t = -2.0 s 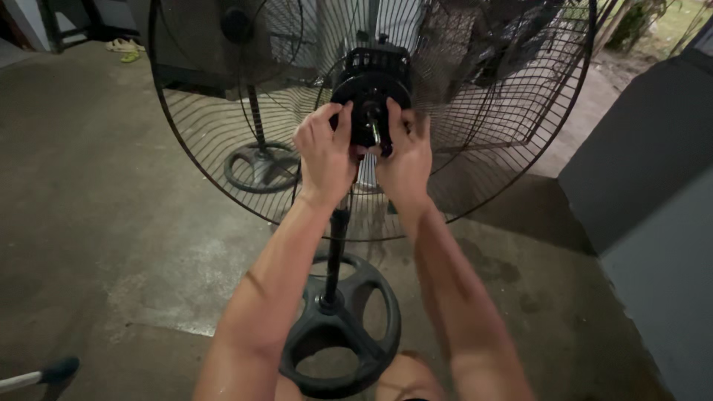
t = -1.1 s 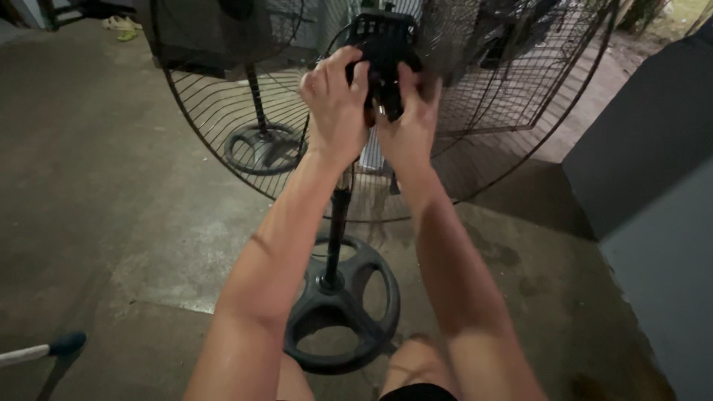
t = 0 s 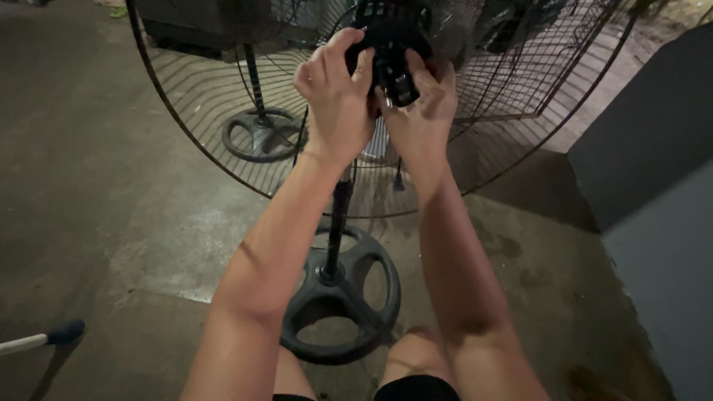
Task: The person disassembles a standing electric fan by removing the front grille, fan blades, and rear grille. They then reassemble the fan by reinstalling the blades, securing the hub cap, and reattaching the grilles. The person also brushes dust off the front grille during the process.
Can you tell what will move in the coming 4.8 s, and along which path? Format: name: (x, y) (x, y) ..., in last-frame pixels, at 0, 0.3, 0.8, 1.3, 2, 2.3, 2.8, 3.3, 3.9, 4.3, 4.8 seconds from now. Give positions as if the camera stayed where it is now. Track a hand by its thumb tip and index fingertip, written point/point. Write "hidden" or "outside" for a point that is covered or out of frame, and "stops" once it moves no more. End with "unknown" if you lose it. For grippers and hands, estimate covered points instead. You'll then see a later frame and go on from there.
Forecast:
black wire rear fan grille: (387, 53) (385, 57) (390, 57) (394, 64) (375, 66) (376, 62) (382, 59) (391, 48) (394, 54) stops
black plastic lock ring: (404, 88) (399, 89) (410, 87) (412, 94) (396, 104) (426, 105) (409, 119) (396, 123) (383, 131) (392, 134) (401, 124)
left hand: (361, 79)/(370, 45) (365, 86)/(368, 47) (371, 87)/(375, 55) (371, 87)/(376, 40) (371, 98)/(365, 41) (397, 101)/(365, 31) (392, 105)/(361, 32) (406, 80)/(366, 21) (401, 74)/(365, 31) (414, 90)/(368, 30) (366, 82)/(364, 32)
right hand: (380, 87)/(409, 54) (377, 89)/(407, 52) (377, 82)/(418, 38) (378, 90)/(419, 54) (365, 102)/(397, 58) (401, 104)/(431, 62) (368, 131)/(428, 102) (360, 136)/(429, 100) (361, 149)/(425, 115) (372, 151)/(428, 120) (377, 146)/(437, 115)

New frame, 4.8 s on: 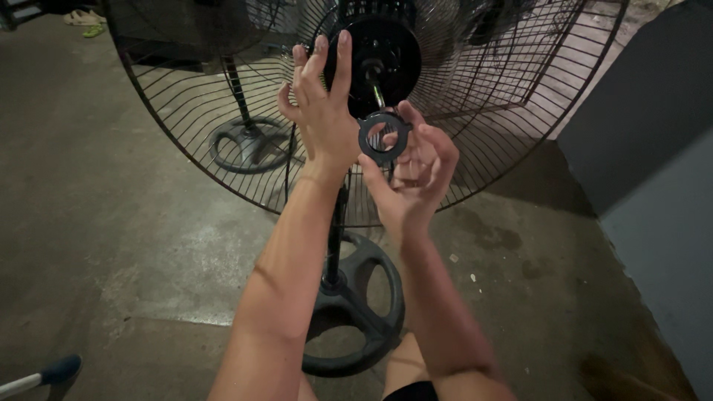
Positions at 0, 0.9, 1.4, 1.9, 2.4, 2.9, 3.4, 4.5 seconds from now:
black plastic lock ring: (383, 137) (388, 126) (384, 119) (382, 113) (379, 112) (376, 110) (380, 76) (376, 75)
left hand: (348, 91)/(341, 40) (374, 91)/(337, 31) (374, 87)/(339, 30) (348, 86)/(337, 26) (383, 85)/(335, 28) (391, 92)/(334, 29) (364, 95)/(338, 33) (369, 100)/(334, 38)
right hand: (360, 160)/(421, 128) (368, 154)/(427, 117) (367, 144)/(421, 103) (365, 138)/(410, 85) (363, 138)/(408, 84) (361, 134)/(405, 80) (363, 95)/(395, 53) (342, 97)/(396, 55)

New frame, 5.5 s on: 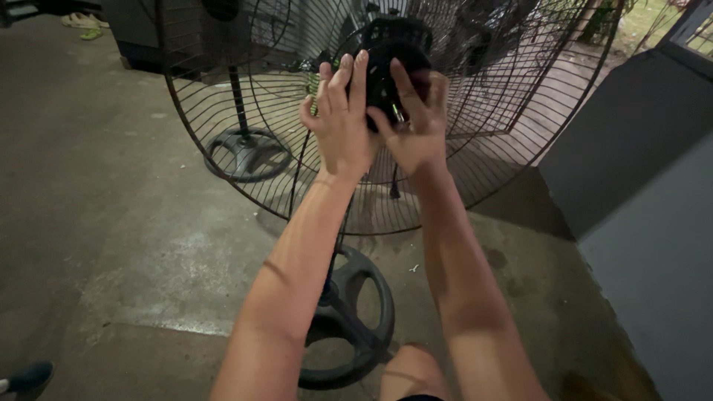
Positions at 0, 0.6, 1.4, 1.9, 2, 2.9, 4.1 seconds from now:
black wire rear fan grille: (390, 82) (389, 80) (393, 80) (396, 80) (396, 80) (387, 81) (376, 80)
left hand: (369, 107)/(359, 56) (383, 115)/(359, 56) (391, 106)/(380, 74) (373, 96)/(383, 65) (371, 94)/(387, 65) (363, 87)/(376, 74) (305, 189)/(310, 184)
right hand: (372, 113)/(394, 65) (371, 109)/(398, 67) (378, 102)/(417, 85) (416, 107)/(417, 96) (412, 111)/(421, 68) (377, 105)/(408, 64) (374, 102)/(396, 70)

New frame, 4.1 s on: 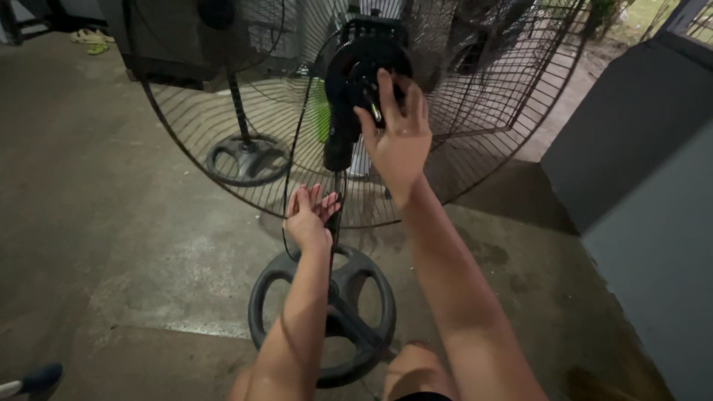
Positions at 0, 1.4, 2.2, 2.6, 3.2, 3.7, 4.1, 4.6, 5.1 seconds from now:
right hand: (362, 103)/(381, 71) (346, 99)/(388, 79) (347, 92)/(383, 68) (352, 92)/(396, 90) (354, 98)/(399, 82) (368, 99)/(396, 71) (353, 108)/(387, 63) (347, 103)/(404, 71) (349, 108)/(382, 86)

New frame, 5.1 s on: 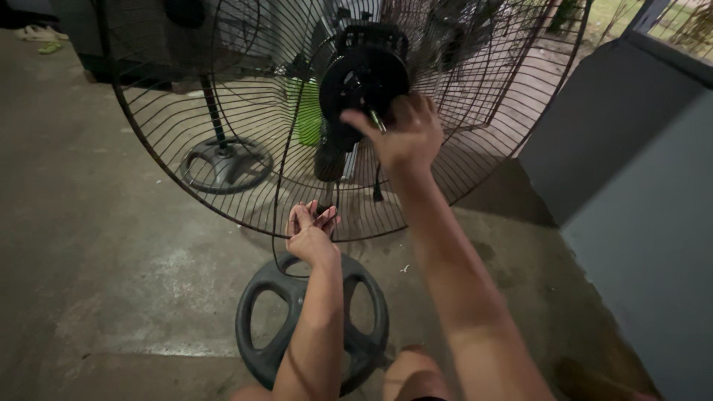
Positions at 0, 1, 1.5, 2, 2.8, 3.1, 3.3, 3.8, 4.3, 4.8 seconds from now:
black wire rear fan grille: (363, 88) (361, 90) (359, 89) (364, 90) (365, 89) (364, 101) (361, 105) (367, 98) stops
black plastic lock ring: (367, 96) (368, 97) (366, 100) (370, 101) (370, 97) (368, 109) (368, 113) (372, 109) (374, 106) (375, 104)
left hand: (298, 208)/(302, 204) (299, 212)/(300, 207) (298, 213)/(300, 206) (300, 213)/(304, 208) (304, 211)/(307, 205) (304, 221)/(309, 214) (310, 224)/(317, 218) (316, 225)/(319, 217) (319, 226)/(323, 219) (316, 220)/(320, 213)
right hand: (345, 120)/(380, 97) (343, 112)/(394, 77) (349, 136)/(375, 78) (351, 128)/(386, 90) (345, 103)/(391, 82) (346, 127)/(393, 94) (344, 114)/(385, 107) (352, 130)/(376, 87) (347, 120)/(392, 104) (345, 109)/(389, 90)

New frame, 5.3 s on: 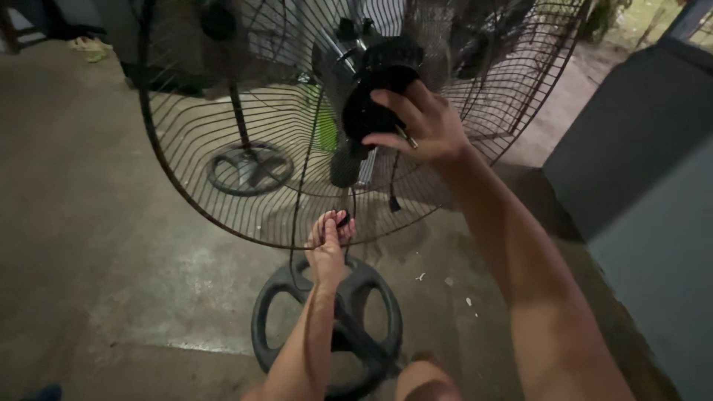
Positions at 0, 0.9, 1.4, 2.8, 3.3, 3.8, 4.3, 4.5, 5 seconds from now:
black wire rear fan grille: (381, 104) (363, 112) (364, 103) (368, 106) (367, 108) stops
black plastic lock ring: (388, 113) (371, 121) (372, 114) (375, 116) (376, 121) (378, 118) (381, 121) stops
left hand: (330, 222)/(335, 218) (322, 229)/(329, 222) (322, 227)/(328, 220) (320, 226)/(325, 218) (320, 229)/(329, 224) (318, 229)/(324, 223) (327, 231)/(330, 225) (322, 233)/(328, 228) (321, 235)/(326, 225)
right hand: (367, 142)/(377, 93) (346, 143)/(393, 97) (357, 141)/(401, 97) (346, 110)/(393, 82) (349, 140)/(393, 95) (352, 123)/(400, 95) (350, 120)/(401, 96) (354, 113)/(399, 97) (364, 105)/(398, 106)

